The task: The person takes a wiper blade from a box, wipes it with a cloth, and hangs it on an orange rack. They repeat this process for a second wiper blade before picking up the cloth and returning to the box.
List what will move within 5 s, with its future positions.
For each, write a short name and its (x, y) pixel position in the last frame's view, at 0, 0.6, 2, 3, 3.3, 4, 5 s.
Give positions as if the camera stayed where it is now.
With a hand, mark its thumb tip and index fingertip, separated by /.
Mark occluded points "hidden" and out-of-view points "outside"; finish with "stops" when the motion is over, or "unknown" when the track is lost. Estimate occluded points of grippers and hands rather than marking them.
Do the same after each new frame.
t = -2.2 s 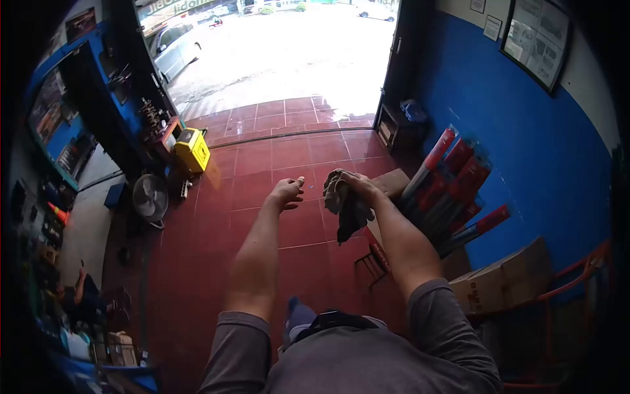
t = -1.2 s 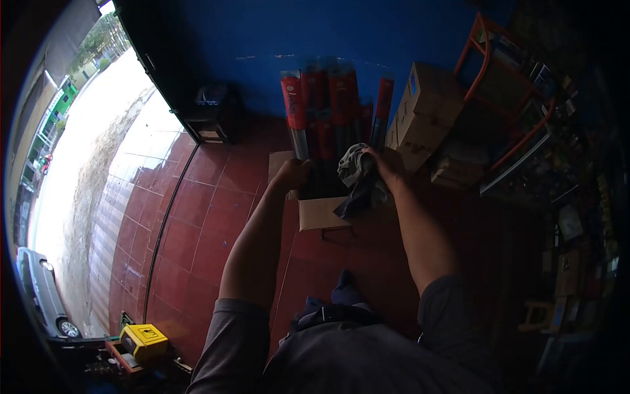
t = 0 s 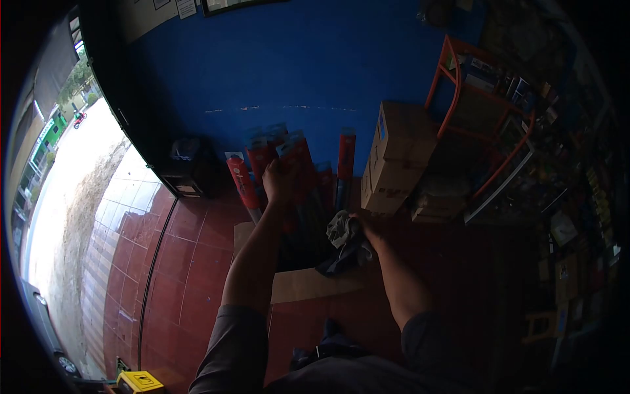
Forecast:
grey and navy cloth: (345, 239) (345, 254) (355, 356) (474, 208) (316, 331) (256, 324) (400, 263)
wiper blade in red and blue pack: (306, 192) (304, 199) (344, 313) (335, 351) (302, 317) (279, 315) (290, 334)
left hand: (298, 166)/(284, 162) (307, 208)/(301, 199) (353, 313)/(355, 292) (339, 355)/(351, 313) (266, 281)/(300, 246) (239, 305)/(276, 287) (290, 351)/(285, 310)
right hand: (353, 213)/(350, 215) (352, 228)/(350, 223) (345, 343)/(361, 295) (461, 203)/(506, 164) (301, 349)/(317, 327) (268, 342)/(251, 337) (437, 159)/(361, 141)

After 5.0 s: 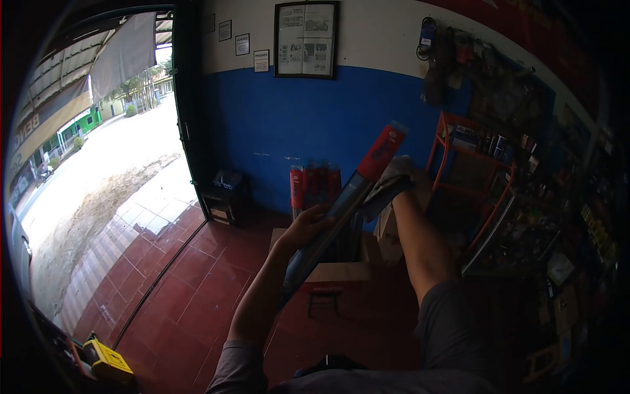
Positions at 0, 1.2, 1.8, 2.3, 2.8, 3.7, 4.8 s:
grey and navy cloth: (386, 189) (337, 264) (407, 254) (475, 256) (492, 246) (487, 223) (502, 197)
wiper blade in red and blue pack: (333, 219) (335, 189) (391, 222) (472, 219) (485, 223) (477, 212) (502, 186)
left hand: (334, 219)/(332, 207) (350, 191)/(324, 191) (397, 212)/(387, 213) (468, 223)/(462, 222) (482, 225)/(480, 222) (477, 216)/(472, 215) (503, 187)/(501, 180)
right hand: (391, 140)/(370, 138) (328, 233)/(320, 228) (419, 228)/(411, 232) (477, 229)/(476, 226) (489, 228)/(490, 227) (483, 211)/(481, 213) (506, 190)/(506, 186)

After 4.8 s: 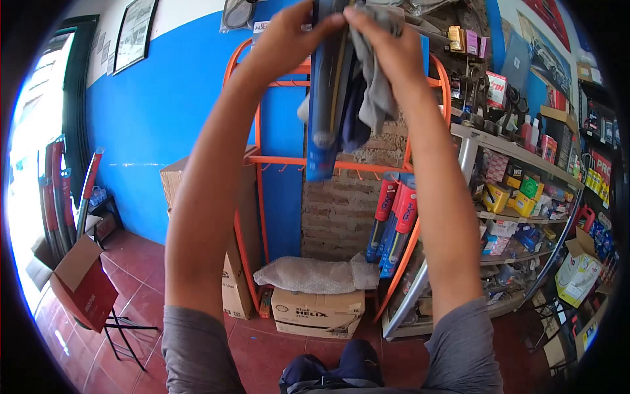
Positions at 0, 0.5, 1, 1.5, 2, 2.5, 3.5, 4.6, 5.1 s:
grey and navy cloth: (369, 79) (353, 96) (344, 140) (346, 166) (347, 167) (340, 166) (316, 165) (290, 136) (158, 152)
wiper blade in red and blue pack: (332, 25) (324, 38) (323, 89) (330, 139) (327, 150) (315, 159) (292, 162) (294, 175) (294, 175)
left hand: (339, 24)/(327, 17) (325, 62)/(318, 57) (322, 109)/(316, 106) (330, 142)/(323, 140) (327, 157)/(316, 155) (318, 154)/(308, 153) (293, 155)/(282, 154) (295, 136)/(289, 118) (140, 152)/(146, 154)
right hand: (353, 19)/(356, 22) (334, 61)/(338, 55) (330, 111)/(332, 103) (336, 147)/(339, 139) (332, 145)/(338, 139) (323, 141)/(328, 141) (294, 145)/(301, 145) (286, 60)/(287, 72) (132, 95)/(154, 114)

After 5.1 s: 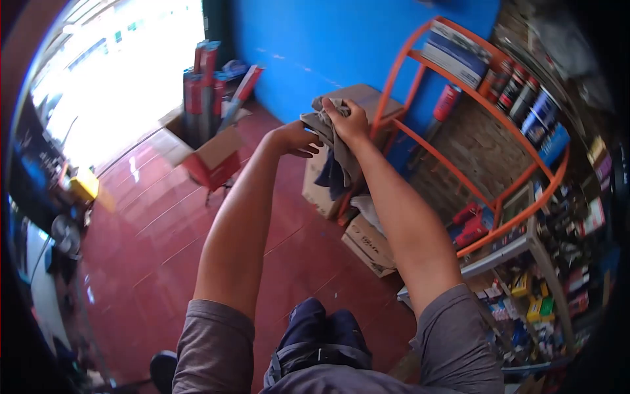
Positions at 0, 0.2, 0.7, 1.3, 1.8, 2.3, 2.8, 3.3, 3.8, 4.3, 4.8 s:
grey and navy cloth: (335, 148) (258, 154) (114, 202) (96, 165) (121, 116) (164, 102) (180, 108) (167, 103) (128, 101) (91, 91) (98, 96)
wiper blade in red and blue pack: hidden hidden (188, 96) (188, 96) (188, 96) (188, 96) (191, 93) (184, 88) (134, 44) (122, 76) (119, 91)
left hand: (323, 145)/(325, 142) (242, 143)/(244, 143) (119, 210)/(121, 206) (93, 162)/(95, 161) (110, 107)/(116, 113) (163, 96)/(166, 94) (182, 96)/(181, 89) (170, 89)/(174, 88) (122, 37)/(129, 38) (117, 51)/(120, 54) (110, 68)/(121, 64)
right hand: (321, 102)/(335, 107) (244, 107)/(261, 117) (101, 165)/(107, 176) (89, 153)/(94, 156) (127, 101)/(126, 105) (177, 85)/(172, 87) (192, 93)/(192, 98) (177, 90)/(176, 91) (128, 84)/(139, 84) (87, 102)/(92, 86) (99, 102)/(98, 86)

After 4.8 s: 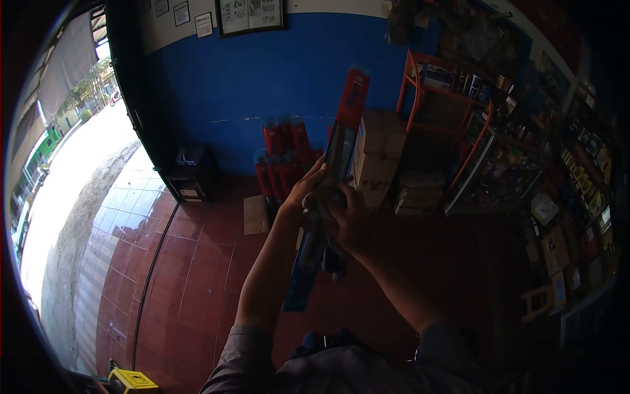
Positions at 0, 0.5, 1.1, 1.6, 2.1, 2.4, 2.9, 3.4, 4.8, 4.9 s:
grey and navy cloth: (327, 212) (362, 112) (287, 249) (300, 153) (346, 135) (331, 140) (289, 188) (307, 299) (464, 181) (466, 176)
wiper blade in red and blue pack: (326, 192) (317, 206) (277, 175) (291, 194) (292, 200) (297, 180) (271, 166) (250, 173) (454, 162) (456, 154)
left hand: (320, 161)/(330, 150) (323, 197)/(321, 173) (256, 143)/(267, 132) (284, 172)/(294, 161) (290, 188)/(292, 176) (295, 175)/(292, 181) (255, 151)/(258, 152) (228, 147)/(238, 157) (452, 156)/(447, 162) (454, 150)/(450, 155)
right hand: (325, 219)/(322, 196) (361, 103)/(376, 92) (286, 257)/(287, 234) (299, 156)/(309, 132) (352, 90)/(333, 96) (324, 108)/(305, 107) (278, 165)/(282, 151) (303, 286)/(300, 275) (462, 165)/(462, 163) (464, 158)/(463, 156)

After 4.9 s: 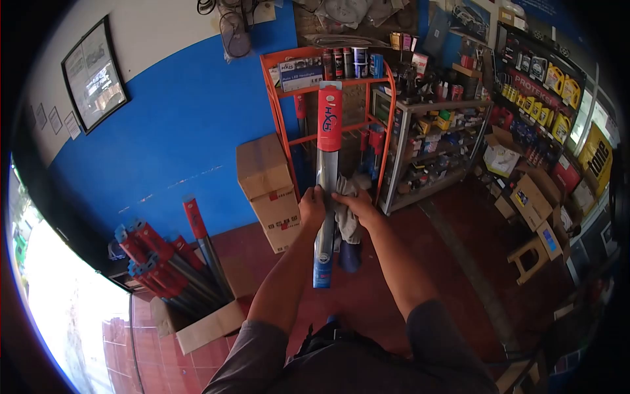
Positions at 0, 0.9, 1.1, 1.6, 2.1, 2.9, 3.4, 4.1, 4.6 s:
grey and navy cloth: (348, 219) (340, 152) (340, 167) (347, 164) (350, 130) (327, 141) stops
wiper blade in red and blue pack: (326, 189) (327, 142) (327, 156) (334, 148) (337, 106) (311, 123) (307, 130) stops
left hand: (318, 187)/(318, 193) (322, 137)/(321, 143) (324, 155)/(323, 160) (332, 146)/(325, 146) (337, 110)/(328, 108) (313, 124)/(307, 123) (307, 128)/(302, 124) stops
right hand: (334, 195)/(337, 189) (332, 139)/(330, 137) (332, 157)/(330, 154) (340, 149)/(340, 144) (343, 113)/(346, 101) (316, 125)/(316, 115) (311, 130)/(310, 124) (309, 124)/(311, 121) (310, 123)/(310, 121)

